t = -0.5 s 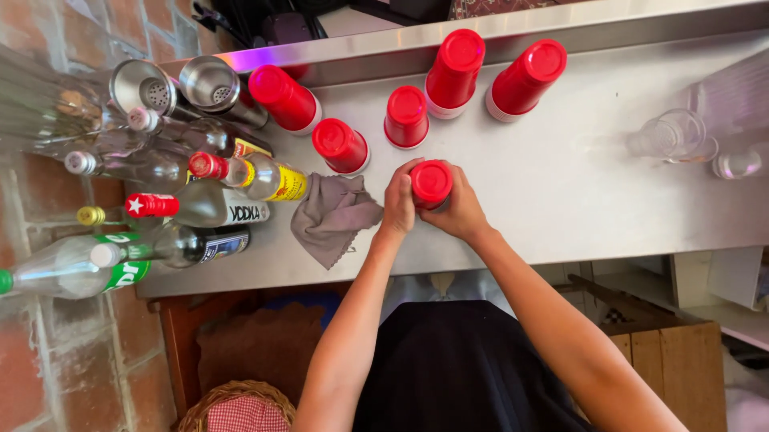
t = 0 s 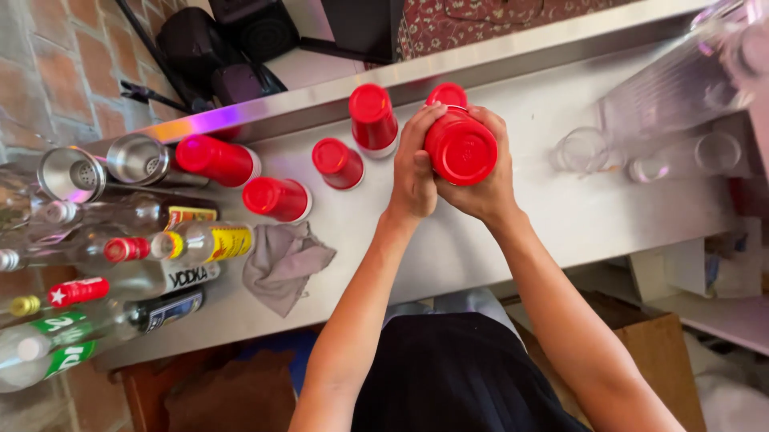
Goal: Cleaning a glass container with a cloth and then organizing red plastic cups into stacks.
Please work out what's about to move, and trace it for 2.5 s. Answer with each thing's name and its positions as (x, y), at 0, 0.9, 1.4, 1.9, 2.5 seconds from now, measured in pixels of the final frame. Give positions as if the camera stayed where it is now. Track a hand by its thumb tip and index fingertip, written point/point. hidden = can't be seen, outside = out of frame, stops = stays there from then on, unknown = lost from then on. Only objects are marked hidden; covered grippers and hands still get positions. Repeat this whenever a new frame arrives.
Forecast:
short stack of red plastic cups: (460, 146) (447, 136) (422, 179) (462, 204) (539, 186)
tall stack of red plastic cups: (447, 98) (446, 159) (412, 193) (446, 211) (503, 201)
small stack of red plastic cups: (338, 164) (338, 164) (337, 166) (407, 199) (478, 219)
left hand: (419, 154)/(442, 110) (417, 139)/(420, 126) (356, 178)/(320, 149) (420, 219)/(398, 187) (480, 228)/(462, 193)
right hand: (424, 166)/(476, 109) (434, 173)/(453, 113) (401, 209)/(427, 163) (439, 227)/(473, 187) (505, 231)/(542, 175)

